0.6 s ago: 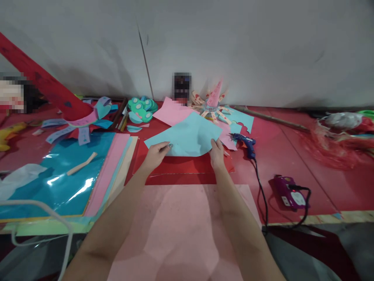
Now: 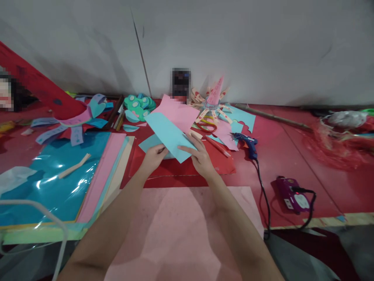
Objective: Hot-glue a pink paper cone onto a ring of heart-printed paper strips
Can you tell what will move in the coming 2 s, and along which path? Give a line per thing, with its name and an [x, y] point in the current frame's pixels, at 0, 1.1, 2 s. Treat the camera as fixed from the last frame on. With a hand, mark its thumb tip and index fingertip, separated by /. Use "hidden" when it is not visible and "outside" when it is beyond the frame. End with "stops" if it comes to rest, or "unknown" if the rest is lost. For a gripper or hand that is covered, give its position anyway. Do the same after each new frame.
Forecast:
light blue paper sheet: [168, 137] [162, 132] [176, 135]
left hand: [169, 148]/[169, 152] [163, 140]/[162, 142] [170, 147]/[166, 144]
right hand: [194, 151]/[179, 147] [205, 141]/[200, 136] [189, 148]/[191, 153]

